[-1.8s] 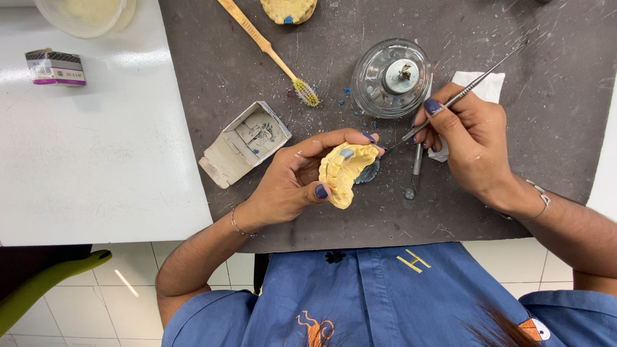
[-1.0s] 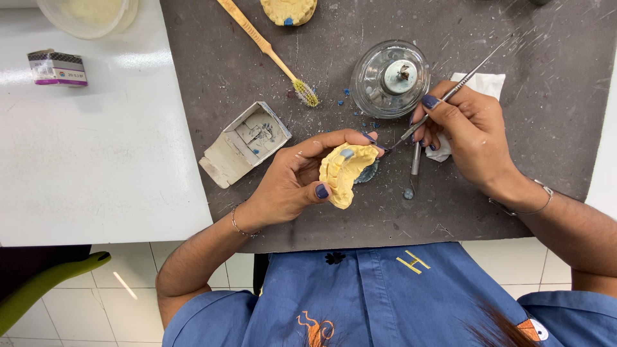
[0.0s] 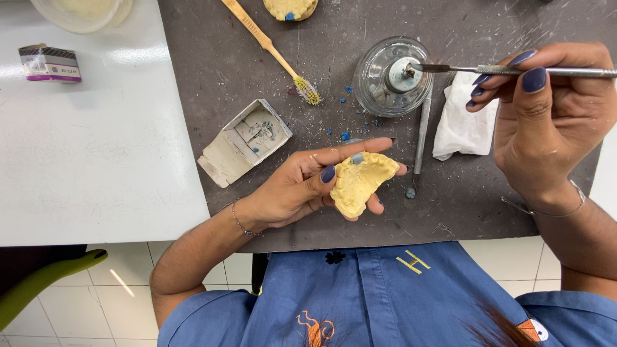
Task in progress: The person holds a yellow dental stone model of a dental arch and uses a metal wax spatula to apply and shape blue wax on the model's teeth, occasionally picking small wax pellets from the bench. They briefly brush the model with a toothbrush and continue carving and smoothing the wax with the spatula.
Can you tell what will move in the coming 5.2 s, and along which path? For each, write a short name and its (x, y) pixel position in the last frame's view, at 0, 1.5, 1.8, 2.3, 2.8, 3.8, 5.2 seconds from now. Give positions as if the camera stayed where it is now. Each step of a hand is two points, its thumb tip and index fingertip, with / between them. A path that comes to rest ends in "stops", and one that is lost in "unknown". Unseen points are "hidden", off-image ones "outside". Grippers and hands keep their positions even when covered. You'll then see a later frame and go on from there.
yellow dental arch model with grey-blue wax tooth: (361, 180) (349, 163) (349, 162) (358, 176) (373, 191) (386, 199) (383, 199)
double-ended metal wax spatula: (540, 71) (465, 101) (458, 101) (552, 81) (534, 131) (518, 185) (514, 178)
left hand: (330, 177)/(385, 141) (354, 199)/(350, 134) (352, 196)/(350, 134) (350, 201)/(368, 137) (364, 221)/(387, 155) (370, 219)/(403, 165) (370, 222)/(400, 164)
right hand: (531, 82)/(526, 80) (447, 112)/(434, 128) (438, 114)/(425, 126) (567, 84)/(536, 83) (556, 131)/(526, 126) (504, 191)/(489, 175) (501, 177)/(482, 164)

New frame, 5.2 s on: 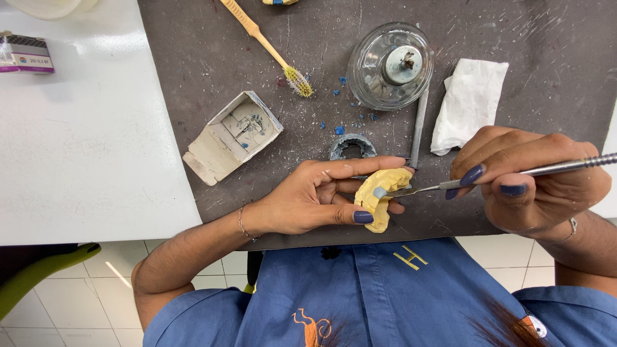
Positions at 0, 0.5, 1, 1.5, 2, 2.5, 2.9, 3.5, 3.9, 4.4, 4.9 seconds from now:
double-ended metal wax spatula: (516, 174) (514, 175) (540, 198) (527, 199) (525, 198) (523, 203) (523, 202) (525, 202) (525, 202) (526, 200) (524, 194)
left hand: (365, 219)/(397, 159) (363, 221)/(397, 160) (367, 227)/(392, 159) (372, 238)/(385, 167) stops
right hand: (502, 174)/(482, 160) (506, 175)/(487, 161) (578, 207)/(533, 188) (542, 211)/(517, 184) (520, 209)/(498, 191) (514, 215)/(495, 195) (514, 210)/(494, 192) (515, 209)/(494, 192) (512, 213)/(493, 195) (513, 209)/(494, 190) (517, 201)/(498, 187)

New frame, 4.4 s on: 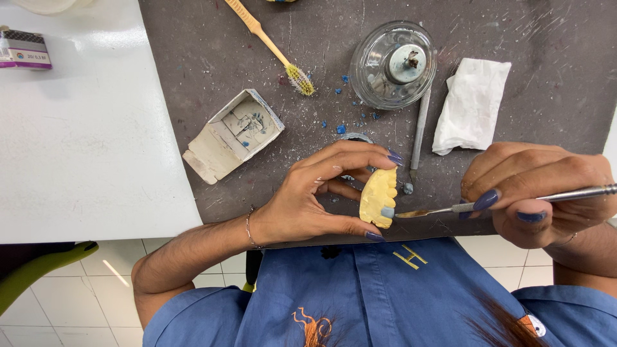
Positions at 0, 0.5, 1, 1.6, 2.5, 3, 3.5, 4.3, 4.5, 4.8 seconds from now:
yellow dental arch model with grey-blue wax tooth: (378, 198) (377, 197) (378, 198) (378, 199) (371, 194) (359, 197) (380, 182) (373, 178) (373, 188) (380, 192)
double-ended metal wax spatula: (528, 200) (526, 195) (526, 196) (526, 197) (515, 167) (415, 162) (397, 156) stops
right hand: (515, 210)/(496, 190) (518, 201)/(499, 187) (520, 203)/(499, 187) (517, 205)/(497, 189) (502, 184)/(491, 177) (407, 181)/(427, 164) (407, 184)/(405, 160) (393, 181)/(406, 153) (397, 190)/(405, 164) (405, 199)/(412, 174)

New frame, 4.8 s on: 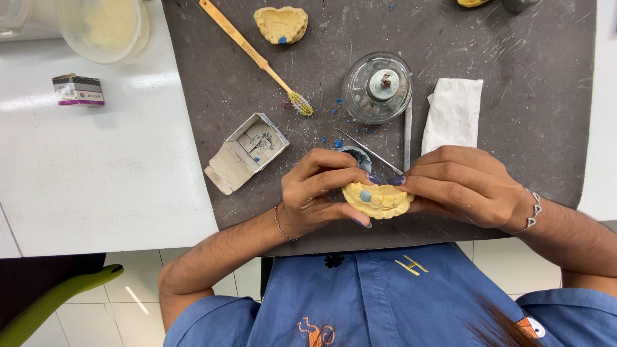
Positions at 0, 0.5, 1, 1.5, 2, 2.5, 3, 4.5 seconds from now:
yellow dental arch model with grey-blue wax tooth: (378, 200) (369, 185) (380, 198) (392, 200) (390, 234) (382, 242) (357, 202) (365, 202)
craft knife with silver handle: (408, 135) (408, 135) (408, 135) (408, 135) (408, 135) (408, 135) (408, 135) (428, 116)
left hand: (369, 223)/(364, 178) (373, 214)/(357, 176) (370, 215)/(366, 206) (375, 230)/(372, 172) (359, 250)/(403, 201) (335, 232)/(412, 218) (315, 197)/(386, 182) (323, 200)/(384, 177)
right hand: (403, 205)/(404, 180) (389, 186)/(396, 159) (406, 190)/(406, 187) (412, 211)/(414, 212) (405, 242)/(404, 263) (417, 241)/(415, 254) (419, 223)/(424, 226) (419, 135)/(440, 120)

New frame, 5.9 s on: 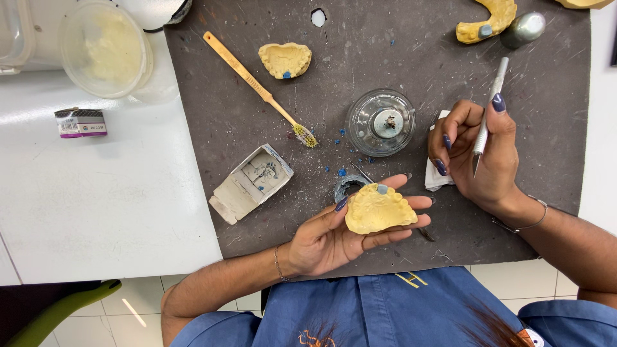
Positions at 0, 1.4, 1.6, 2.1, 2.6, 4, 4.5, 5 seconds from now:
yellow dental arch model with grey-blue wax tooth: (378, 209) (379, 223) (381, 226) (381, 235) (371, 218) (377, 229) (370, 228) (367, 220)
craft knife with silver handle: (491, 111) (510, 116) (507, 115) (506, 115) (507, 117) (532, 133) (527, 115) (424, 137)
left hand: (346, 199)/(403, 176) (342, 223)/(407, 183) (343, 220)/(407, 184) (344, 234)/(411, 197) (338, 213)/(397, 192) (379, 263)/(384, 207) (375, 259)/(374, 204) (376, 251)/(368, 197)
right hand: (502, 102)/(457, 145) (484, 122)/(453, 139) (482, 121)/(451, 140) (476, 122)/(450, 140) (474, 122)/(448, 139) (483, 115)/(474, 115) (475, 111)/(466, 125) (408, 202)/(431, 186)

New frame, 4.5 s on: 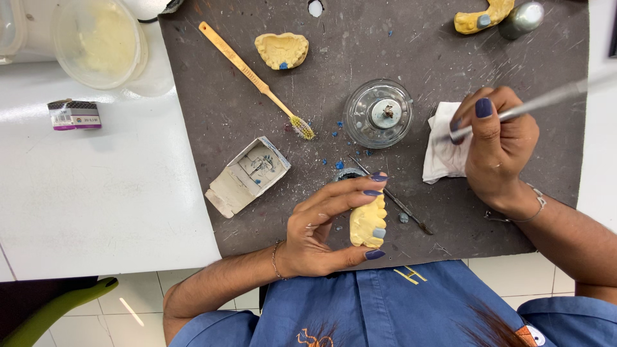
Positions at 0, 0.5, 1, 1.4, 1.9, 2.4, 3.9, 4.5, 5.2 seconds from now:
yellow dental arch model with grey-blue wax tooth: (367, 222) (364, 214) (358, 204) (348, 194) (351, 197) (352, 192) (361, 198) stops
double-ended metal wax spatula: (389, 194) (389, 194) (415, 197) (384, 210) (415, 203) (524, 166) (461, 182) (464, 186) (464, 194)
craft knife with silver handle: (525, 107) (422, 130) stops
left hand: (373, 253)/(372, 198) (374, 245)/(366, 191) (369, 238)/(361, 180) (361, 226)/(348, 168) (366, 227)/(352, 170) (366, 221)/(348, 167) (374, 227)/(361, 179) (374, 235)/(364, 203) (374, 234)/(353, 190)
right hand: (472, 104)/(464, 119) (406, 197)/(429, 180) (413, 209)/(426, 195) (378, 222)/(398, 200) (404, 203)/(417, 191) (470, 167)/(453, 155) (468, 169)/(454, 155) (463, 166)/(456, 154) (461, 166)/(460, 156)

